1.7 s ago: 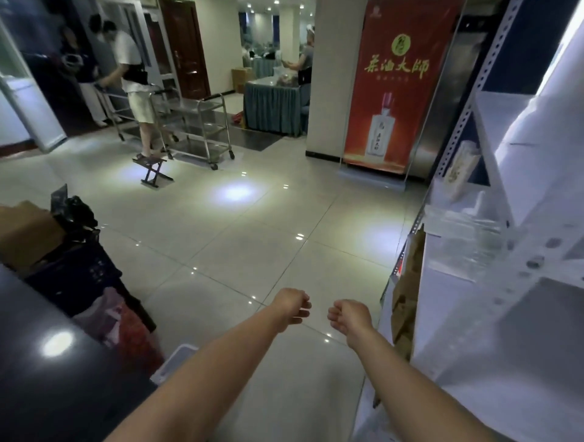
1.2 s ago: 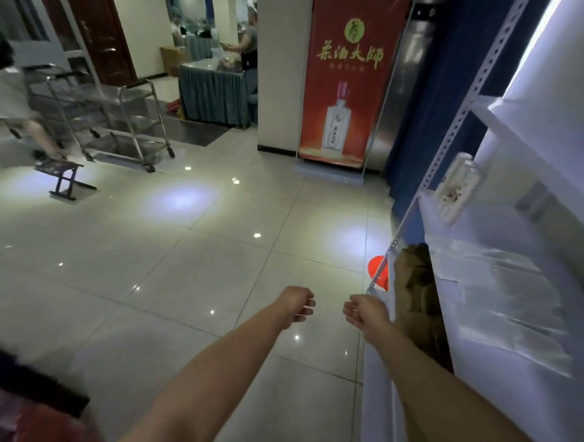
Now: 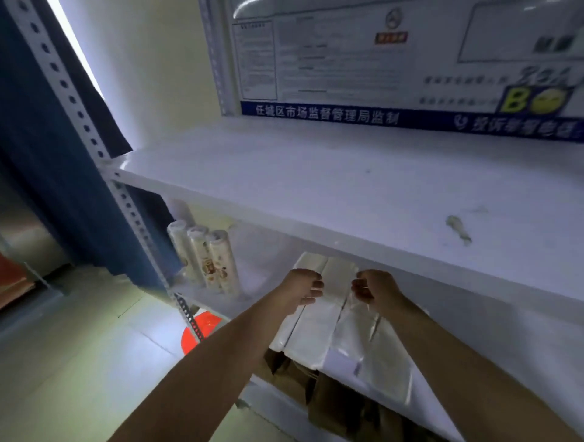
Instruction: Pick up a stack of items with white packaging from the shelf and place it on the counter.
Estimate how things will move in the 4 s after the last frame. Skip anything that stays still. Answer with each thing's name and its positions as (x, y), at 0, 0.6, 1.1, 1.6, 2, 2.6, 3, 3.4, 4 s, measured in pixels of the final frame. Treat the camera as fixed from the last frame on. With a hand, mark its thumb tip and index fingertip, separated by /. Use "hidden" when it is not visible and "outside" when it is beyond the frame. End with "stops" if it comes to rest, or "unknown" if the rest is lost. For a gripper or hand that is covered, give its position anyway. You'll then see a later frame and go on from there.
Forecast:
short stack of shiny white plastic bags: (372, 342) (372, 342) (383, 341) (384, 325) (369, 331) (379, 360) outside outside outside
left hand: (318, 277)/(322, 281) (354, 304)/(359, 304) (357, 336)/(370, 332) (341, 301)/(345, 308) (350, 320)/(351, 335) (367, 331)/(364, 338) outside outside outside
right hand: (362, 277)/(357, 278) (414, 333)/(412, 336) (411, 348)/(413, 342) (403, 318)/(399, 307) (383, 324)/(385, 326) (390, 359)/(395, 363) outside outside unknown

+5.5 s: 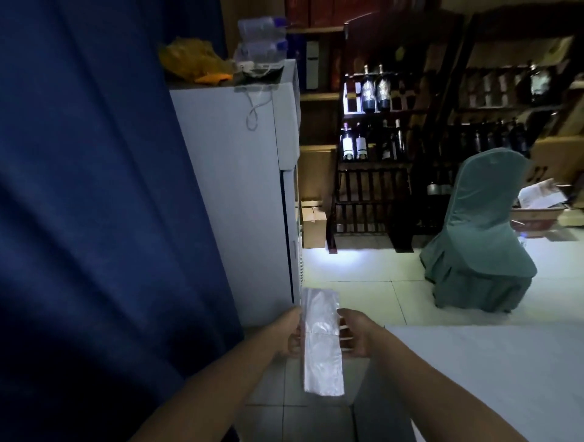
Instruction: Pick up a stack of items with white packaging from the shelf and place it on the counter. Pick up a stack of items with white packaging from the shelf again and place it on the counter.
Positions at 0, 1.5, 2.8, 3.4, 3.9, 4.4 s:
short stack of shiny white plastic bags: (322, 340) (438, 242) outside outside outside outside
left hand: (313, 311)/(314, 326) (441, 214)/(438, 226) outside outside outside outside
right hand: (333, 315)/(330, 328) (457, 233)/(447, 237) outside outside outside (548, 359)/(549, 356)

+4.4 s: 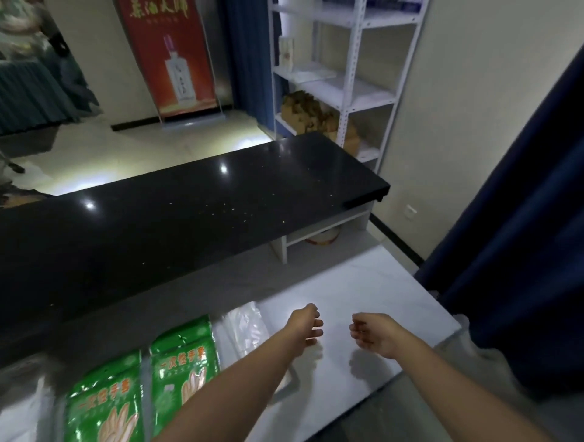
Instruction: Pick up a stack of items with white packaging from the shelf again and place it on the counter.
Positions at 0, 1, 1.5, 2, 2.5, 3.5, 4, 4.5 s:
left hand: (316, 311)/(322, 318) (505, 262)/(506, 267) (468, 220)/(470, 225) (428, 180)/(431, 182) (391, 157)/(391, 161) (292, 112)/(295, 112) (265, 96)/(267, 98) (267, 75)/(268, 74)
right hand: (354, 322)/(354, 326) (544, 270)/(532, 271) (500, 221)/(490, 225) (441, 176)/(437, 180) (401, 152)/(399, 157) (302, 108)/(300, 111) (276, 96)/(274, 98) (293, 73)/(290, 73)

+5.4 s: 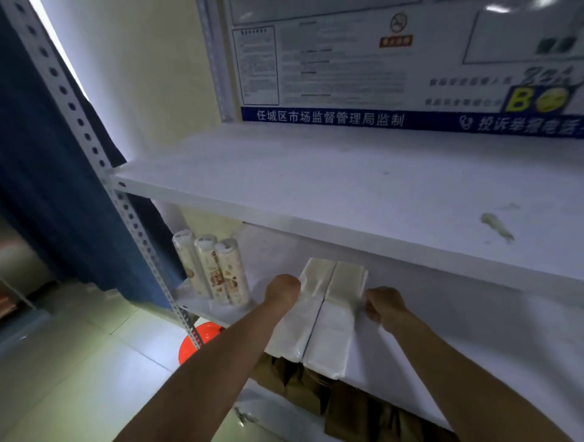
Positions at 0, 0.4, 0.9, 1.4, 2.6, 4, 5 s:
long stack of white plastic bags: (321, 314) (319, 312) (324, 310) (315, 316) outside hidden hidden
left hand: (286, 285)/(290, 285) (293, 286)/(297, 292) (296, 291)/(301, 296) (299, 299)/(304, 304) outside unknown
right hand: (368, 299)/(367, 302) (349, 306)/(350, 309) (340, 298)/(343, 292) (328, 302)/(332, 311) outside unknown

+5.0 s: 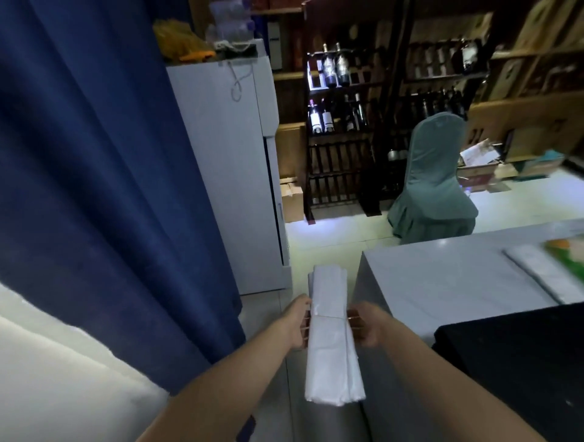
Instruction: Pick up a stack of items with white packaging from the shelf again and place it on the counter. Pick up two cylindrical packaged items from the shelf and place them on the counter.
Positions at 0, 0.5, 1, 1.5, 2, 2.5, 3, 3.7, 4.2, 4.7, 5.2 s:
long stack of white plastic bags: (330, 333) (315, 251) (328, 204) (365, 183) (415, 175) (471, 191) (496, 230) (499, 290) (500, 285) (508, 291) (508, 291)
left hand: (319, 304)/(319, 314) (306, 227)/(307, 232) (321, 182)/(321, 185) (364, 160)/(362, 161) (419, 153)/(416, 151) (483, 166)/(480, 162) (518, 204)/(514, 202) (539, 279)/(522, 277) (538, 263)/(530, 260) (492, 245)/(485, 247) (424, 249)/(429, 241)
right hand: (348, 316)/(349, 319) (325, 232)/(324, 235) (337, 189)/(335, 189) (375, 170)/(373, 170) (427, 164)/(425, 162) (484, 176)/(479, 175) (499, 211)/(497, 206) (504, 280)/(507, 270) (497, 269)/(495, 271) (458, 244)/(459, 245) (389, 244)/(393, 248)

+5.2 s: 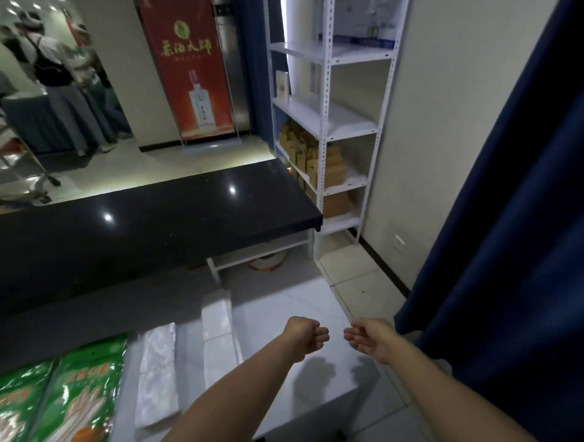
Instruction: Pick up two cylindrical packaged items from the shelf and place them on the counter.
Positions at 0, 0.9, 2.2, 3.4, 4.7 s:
left hand: (313, 331)/(311, 329) (401, 261)/(405, 263) (310, 165)/(312, 165) (225, 139)/(227, 137) (267, 80)/(269, 80)
right hand: (357, 327)/(349, 331) (429, 256)/(421, 259) (327, 163)/(324, 167) (237, 132)/(236, 132) (280, 83)/(281, 84)

